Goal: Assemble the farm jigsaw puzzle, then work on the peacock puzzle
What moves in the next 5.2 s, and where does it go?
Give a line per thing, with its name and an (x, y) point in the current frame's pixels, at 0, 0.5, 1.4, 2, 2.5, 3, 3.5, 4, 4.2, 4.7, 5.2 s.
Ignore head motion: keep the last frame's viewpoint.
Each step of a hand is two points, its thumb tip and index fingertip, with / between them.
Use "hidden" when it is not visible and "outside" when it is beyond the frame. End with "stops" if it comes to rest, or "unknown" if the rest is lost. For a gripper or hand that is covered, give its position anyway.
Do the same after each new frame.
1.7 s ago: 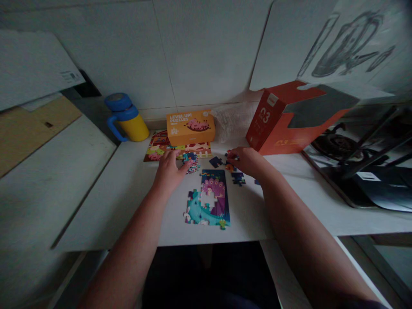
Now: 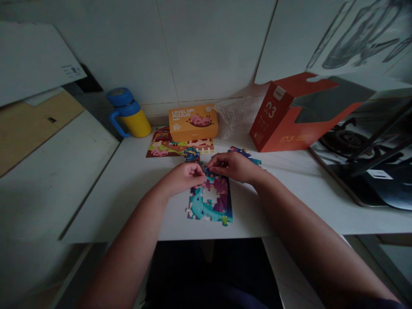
blue piece with orange stripes: (261, 179) (261, 179) (261, 179) (265, 176) (264, 174) (263, 171) (216, 174) (187, 186) (182, 189) stops
left hand: (210, 180)/(202, 178) (201, 179)/(196, 175) (200, 181)/(197, 178) (206, 183)/(206, 185) (201, 180)/(201, 178) (201, 176)/(195, 182) (210, 177)/(207, 175) (193, 181)/(188, 178) (188, 185)/(182, 182) (191, 185)/(186, 184) (190, 184)/(186, 179)
right hand: (210, 171)/(208, 171) (211, 166)/(212, 167) (225, 152)/(226, 156) (263, 181)/(272, 176) (266, 182)/(269, 179) (266, 182)/(263, 171) (220, 179)/(222, 168) (204, 194)/(202, 180) stops

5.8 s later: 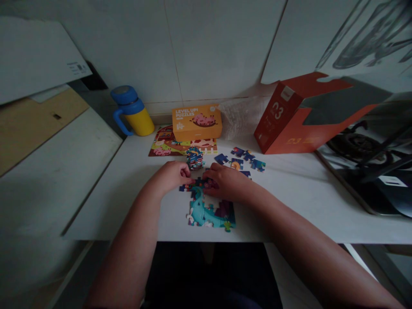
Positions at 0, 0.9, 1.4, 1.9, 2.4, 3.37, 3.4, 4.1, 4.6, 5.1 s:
stack of puzzle pieces: (194, 159) (194, 159) (194, 159) (197, 160) (197, 162) (162, 163) stops
blue piece with orange stripes: (185, 187) (183, 177) stops
blue piece with yellow marks: hidden (193, 151) (197, 145) (219, 144) (217, 150) (208, 163) (208, 163) (207, 169) (207, 170) (200, 165)
plain dark blue puzzle piece: (221, 159) (221, 159) (221, 159) (221, 159) (221, 159) (221, 159) (221, 159) (221, 159) (221, 159) (230, 151)
left hand: (193, 181)/(188, 178) (192, 153)/(188, 151) (194, 152)/(189, 145) (205, 163)/(208, 150) (200, 166)/(204, 161) (204, 162)/(206, 159) (206, 164)/(207, 161) (202, 167)/(205, 166) (204, 172)/(204, 170) (202, 173)/(201, 170)
right hand: (205, 191)/(203, 180) (225, 153)/(230, 159) (214, 162)/(215, 158) (222, 149)/(226, 156) (219, 153)/(223, 159) (209, 168)/(213, 169) (209, 169)/(212, 169) (214, 174)/(215, 175) (217, 171)/(214, 168) (234, 161)/(235, 160)

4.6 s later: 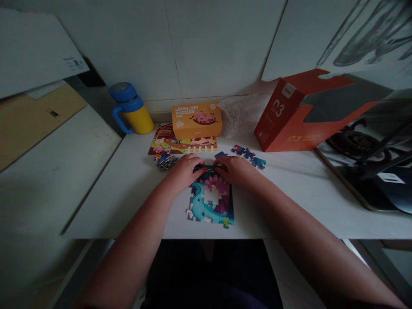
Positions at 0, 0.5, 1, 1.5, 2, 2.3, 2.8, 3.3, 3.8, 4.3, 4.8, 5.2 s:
partly assembled peacock puzzle: (212, 197) (212, 197) (209, 189) (209, 184) (209, 180) (211, 183) stops
blue piece with yellow marks: (207, 168) (200, 163) (200, 163) (200, 163) (200, 163) (200, 163) (200, 163) (200, 163) (200, 163) (200, 163) hidden hidden
plain dark blue puzzle piece: (221, 155) (231, 149) stops
dark piece with orange spot: hidden hidden hidden hidden (165, 154) (165, 154) (182, 151) (214, 158) (222, 153) (225, 155) (226, 159) hidden
reddish brown puzzle piece: hidden hidden hidden hidden hidden hidden hidden hidden (163, 155) (177, 149) (200, 162) (200, 162)
left hand: (204, 170)/(204, 168) (202, 171)/(201, 168) (200, 170)/(200, 168) (197, 162)/(198, 164) (176, 155)/(162, 151) (174, 155)/(162, 150) (192, 153)/(181, 144) (191, 153)/(186, 146) (173, 159)/(164, 151) (186, 154)/(179, 142) (192, 156)/(186, 147) (171, 156)/(162, 151)
right hand: (218, 169)/(215, 166) (234, 159)/(236, 158) (216, 243)/(216, 228) (215, 217)/(214, 213) (207, 213)/(215, 204) (203, 214)/(211, 206) (200, 177)/(205, 180) (212, 158)/(214, 164) (218, 152)/(221, 160) (220, 157)/(223, 160) (221, 161)/(223, 157) (221, 162)/(225, 155)

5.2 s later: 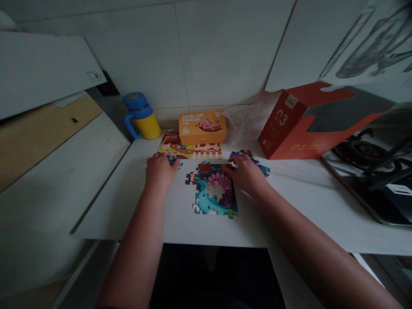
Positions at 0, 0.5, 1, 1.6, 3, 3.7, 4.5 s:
blue and red patterned piece: (171, 159) (185, 155) (220, 163) (235, 157) (267, 198) stops
salmon red puzzle piece: hidden hidden hidden (167, 157) (202, 196) stops
left hand: (177, 161)/(169, 156) (186, 152)/(183, 151) (184, 155)/(176, 152) (174, 159)/(167, 156) (205, 193)/(203, 186) (178, 167)/(171, 157) (176, 163)/(168, 161)
right hand: (226, 168)/(229, 162) (224, 166)/(224, 162) (226, 164)/(226, 166) (240, 157)/(240, 163) (262, 194)/(269, 194) (252, 179)/(270, 184) (251, 167)/(263, 176)

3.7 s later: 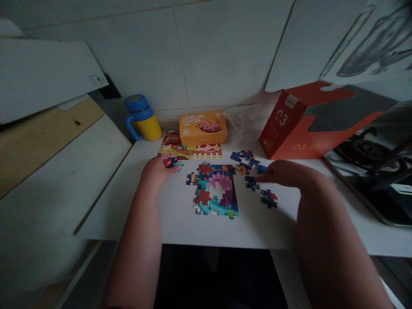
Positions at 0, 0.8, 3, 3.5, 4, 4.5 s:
salmon red puzzle piece: (203, 197) (203, 197) (215, 195) (277, 200) stops
teal spotted puzzle piece: hidden hidden (197, 160) (225, 184) (242, 195) (260, 207)
black and red puzzle piece: (169, 162) (169, 159) (181, 154) (207, 172) (211, 175) (205, 169)
left hand: (179, 168)/(172, 158) (177, 164)/(169, 163) (195, 158)/(189, 154) (224, 184)/(217, 176) (227, 188)/(220, 180) (220, 178)/(211, 172)
right hand: (253, 180)/(271, 185) (252, 167)/(264, 177) (213, 202)/(210, 199) (263, 197)/(266, 193) (246, 204)/(246, 204) (263, 212)/(265, 201)

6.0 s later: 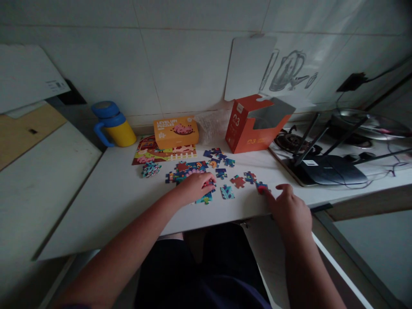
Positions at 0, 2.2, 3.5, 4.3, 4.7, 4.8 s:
stack of puzzle pieces: (151, 170) (151, 170) (151, 165) (174, 166) (182, 168) (182, 168)
black and red puzzle piece: (210, 184) (219, 187) stops
left hand: (215, 187)/(216, 184) (177, 193)/(178, 185) (160, 168)/(153, 161) (183, 173)/(178, 158) (191, 179)/(187, 162) (191, 178)/(187, 162)
right hand: (264, 189)/(273, 189) (218, 150)/(218, 150) (212, 158)/(214, 155) (192, 166)/(193, 168) (186, 171)/(190, 175) (186, 172)/(191, 176)

